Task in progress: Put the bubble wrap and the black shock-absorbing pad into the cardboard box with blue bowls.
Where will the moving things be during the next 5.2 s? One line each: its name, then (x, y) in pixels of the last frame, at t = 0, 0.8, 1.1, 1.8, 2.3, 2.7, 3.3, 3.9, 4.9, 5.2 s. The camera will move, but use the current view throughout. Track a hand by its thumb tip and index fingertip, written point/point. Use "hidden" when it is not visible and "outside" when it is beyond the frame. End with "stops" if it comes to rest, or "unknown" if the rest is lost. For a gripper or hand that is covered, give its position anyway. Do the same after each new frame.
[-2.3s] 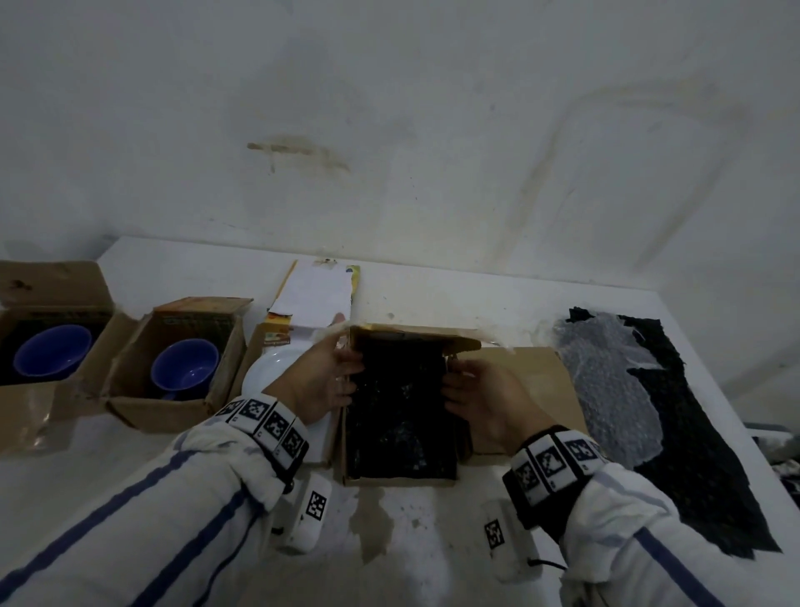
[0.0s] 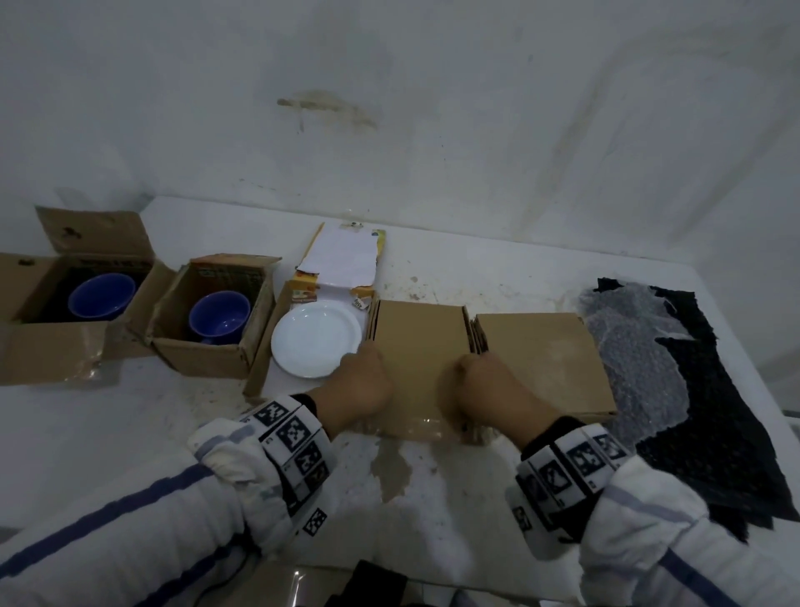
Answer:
flat brown cardboard box: (420, 365) (437, 265) (438, 263) (436, 261) (434, 263) (434, 264) (433, 263) (434, 259) (432, 262) (432, 278)
left hand: (375, 369)/(376, 359) (381, 228)/(396, 223) (383, 230)/(383, 214) (390, 218)/(385, 213) (385, 222)/(394, 200) (381, 232)/(392, 211) (381, 218)/(390, 200) (385, 205)/(389, 194) (367, 228)/(383, 203) (391, 237)/(383, 258)
right hand: (461, 382)/(457, 369) (505, 263)/(493, 264) (505, 241)/(503, 223) (495, 243)/(494, 237) (500, 251)/(495, 246) (498, 253)/(493, 253) (498, 249)/(493, 249) (502, 241)/(495, 244) (499, 245)/(484, 250) (484, 242)/(498, 267)

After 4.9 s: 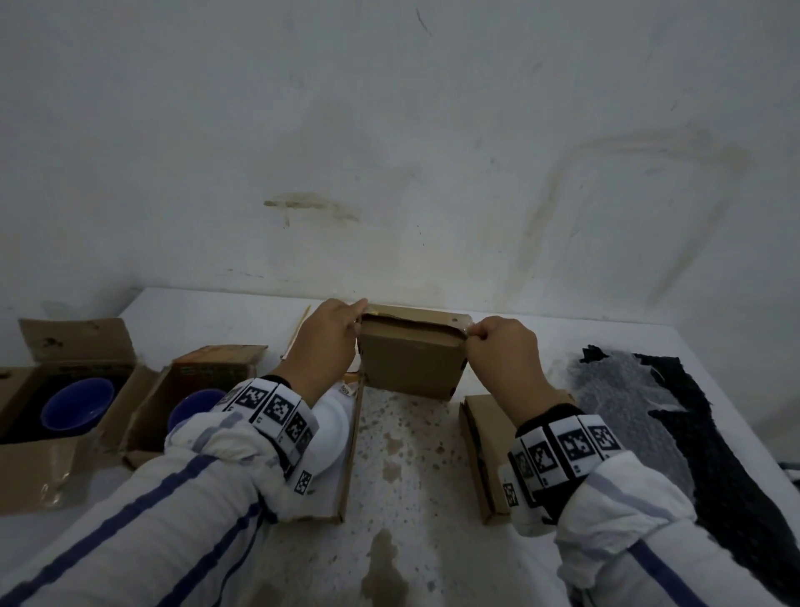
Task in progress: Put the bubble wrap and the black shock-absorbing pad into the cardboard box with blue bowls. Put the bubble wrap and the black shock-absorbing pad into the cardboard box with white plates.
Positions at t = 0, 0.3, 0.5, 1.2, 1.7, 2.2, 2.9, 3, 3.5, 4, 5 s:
flat brown cardboard box: (414, 352) (415, 368) (417, 400) (416, 401) (417, 388) (408, 363) (402, 361) (400, 361) (420, 404) (422, 427) (422, 427)
clear bubble wrap: (629, 411) (629, 411) (629, 411) (629, 411) (629, 411) (629, 411) (629, 411) (629, 411) (629, 411) (629, 411) (741, 445)
left hand: (348, 322)/(363, 296) (372, 330)/(365, 350) (381, 377)/(380, 379) (397, 455)/(378, 396) (387, 409)/(381, 378) (381, 312)/(382, 314) (369, 313)/(372, 316) (365, 314)/(368, 316) (385, 441)/(379, 401) (408, 430)/(413, 409) (649, 415)/(605, 359)
right hand: (478, 333)/(464, 338) (464, 330)/(479, 355) (454, 377)/(457, 382) (442, 417)/(453, 400) (447, 401)/(450, 397) (448, 356)/(442, 366) (448, 358)/(434, 363) (442, 356)/(433, 363) (469, 440)/(458, 409) (510, 439)/(488, 427) (649, 387)/(662, 396)

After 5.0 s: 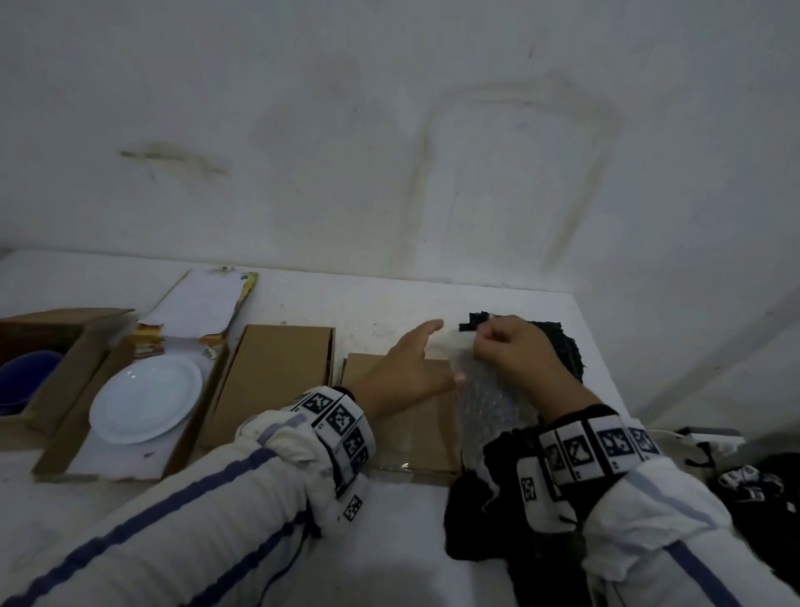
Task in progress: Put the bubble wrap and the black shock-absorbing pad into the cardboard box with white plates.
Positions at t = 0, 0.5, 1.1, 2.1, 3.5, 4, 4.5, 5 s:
clear bubble wrap: (482, 394) (253, 359) (136, 451) (137, 454) (139, 461) (151, 446) stops
left hand: (467, 373)/(445, 319) (252, 325)/(246, 321) (114, 456)/(132, 451) (122, 464)/(124, 464) (139, 445)/(135, 445) (123, 439)/(141, 427) (320, 380)/(332, 383) (438, 392)/(453, 380)
right hand: (476, 346)/(482, 354) (268, 345)/(253, 322) (153, 434)/(147, 435) (164, 439)/(159, 422) (166, 442)/(175, 432) (183, 446)/(170, 425) (357, 374)/(349, 371) (508, 406)/(500, 402)

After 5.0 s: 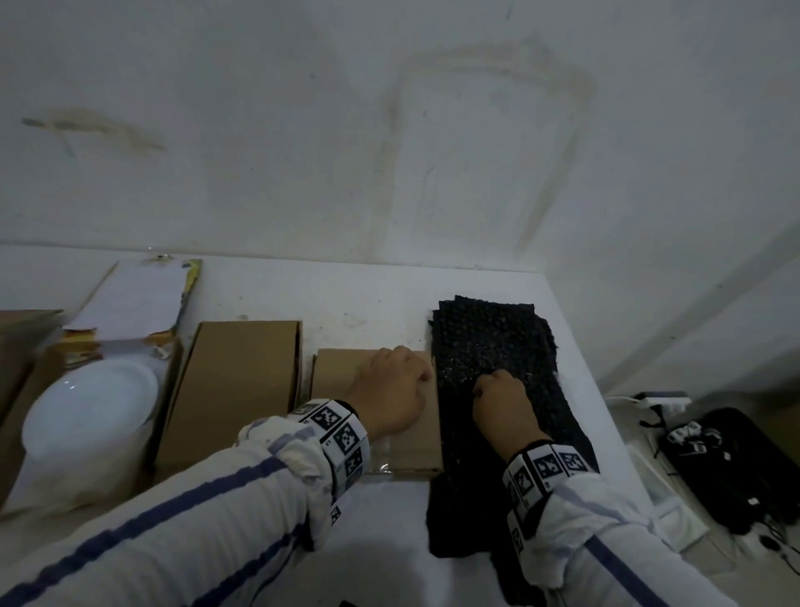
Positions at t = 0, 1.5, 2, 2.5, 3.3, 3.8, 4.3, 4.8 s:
small black pad piece: hidden (136, 350) (153, 351) (144, 354) stops
small black pad piece: hidden hidden hidden hidden hidden (464, 371) (220, 365) (1, 477)
left hand: (415, 387)/(430, 373) (79, 470)/(98, 439) (72, 480)/(114, 462) (87, 475)/(113, 458) (402, 384)/(415, 365) (442, 382)/(445, 349) (237, 354)/(225, 367) (19, 450)/(36, 421)
right hand: (486, 395)/(477, 390) (133, 349)/(137, 351) (149, 354)/(157, 356) (154, 375)/(158, 387) (470, 382)/(468, 365) (482, 371)/(486, 369) (234, 363)/(229, 346) (22, 465)/(39, 453)

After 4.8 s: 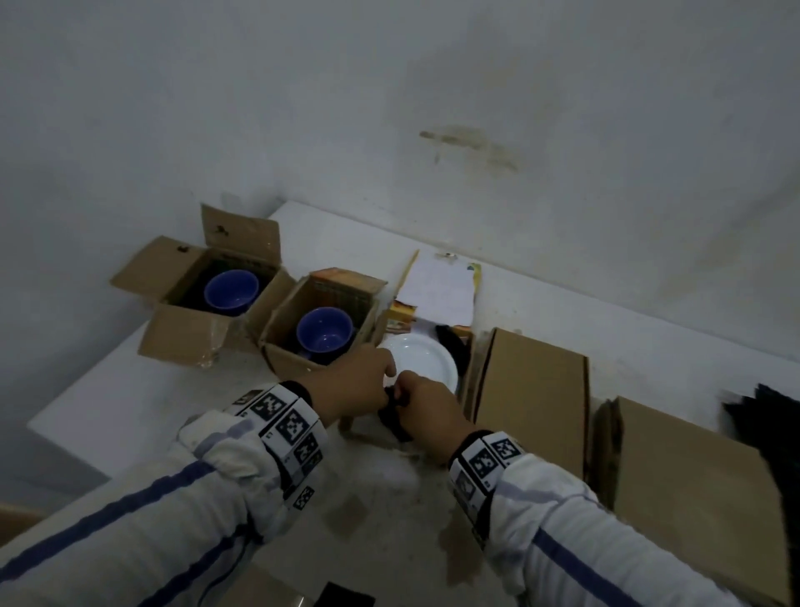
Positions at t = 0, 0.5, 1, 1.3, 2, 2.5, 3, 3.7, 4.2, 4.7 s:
small black pad piece: (392, 413) (391, 427) (392, 426) (397, 430) (388, 422) stops
small black pad piece: hidden hidden hidden hidden hidden outside (754, 440) (409, 323) (388, 331) (401, 327)
left hand: (390, 393)/(395, 372) (392, 416)/(387, 410) (392, 420)/(372, 419) (393, 421)/(391, 411) (684, 457)/(690, 454) (771, 500)/(774, 487) (727, 412)/(729, 405) (407, 390)/(402, 369) (393, 416)/(385, 409) (440, 379)/(436, 377)
right hand: (387, 405)/(397, 400) (420, 440)/(422, 431) (416, 426)/(419, 420) (416, 435)/(406, 423) (769, 465)/(742, 453) outside (743, 405)/(736, 398) (423, 316)/(414, 311) (399, 334)/(405, 341) (458, 341)/(441, 339)

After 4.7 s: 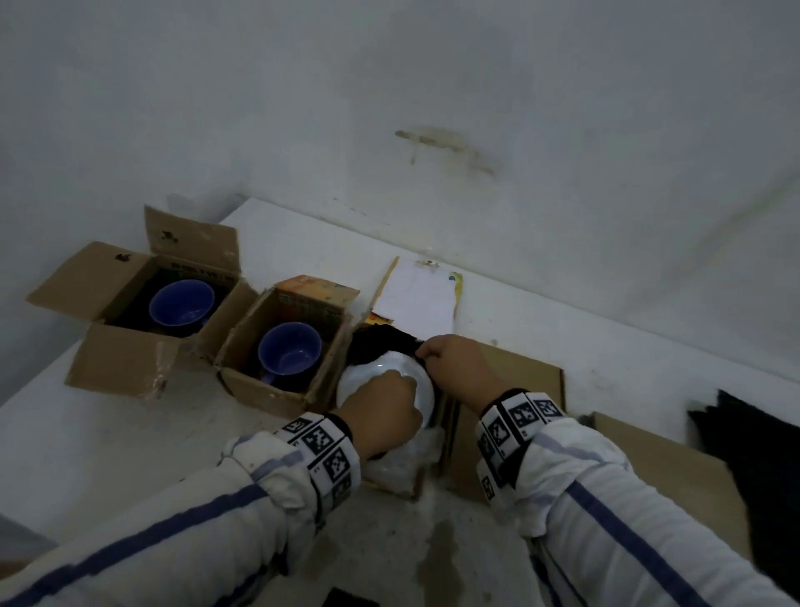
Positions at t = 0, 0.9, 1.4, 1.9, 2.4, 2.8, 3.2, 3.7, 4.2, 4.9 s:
black pad sheet: hidden (785, 519) (748, 512) (457, 412) (397, 380) (377, 381) (372, 395) (372, 395) (372, 395) hidden
black pad sheet: hidden hidden hidden hidden hidden hidden hidden (790, 516) (747, 483) (405, 400)
left hand: (414, 399)/(409, 396) (748, 510)/(745, 497) (766, 456)/(740, 469) (442, 362)/(436, 353) (406, 435)/(391, 382) (462, 397)/(458, 374) (666, 477)/(667, 440) (740, 524)/(740, 490) (724, 448)/(710, 457) (375, 383)/(355, 333)
right hand: (433, 357)/(414, 354) (773, 541)/(777, 531) (764, 489)/(764, 497) (506, 403)/(503, 391) (420, 397)/(415, 375) (497, 396)/(486, 381) (728, 478)/(706, 459) (780, 555)/(776, 543) (738, 484)/(724, 475) (430, 408)/(423, 397)

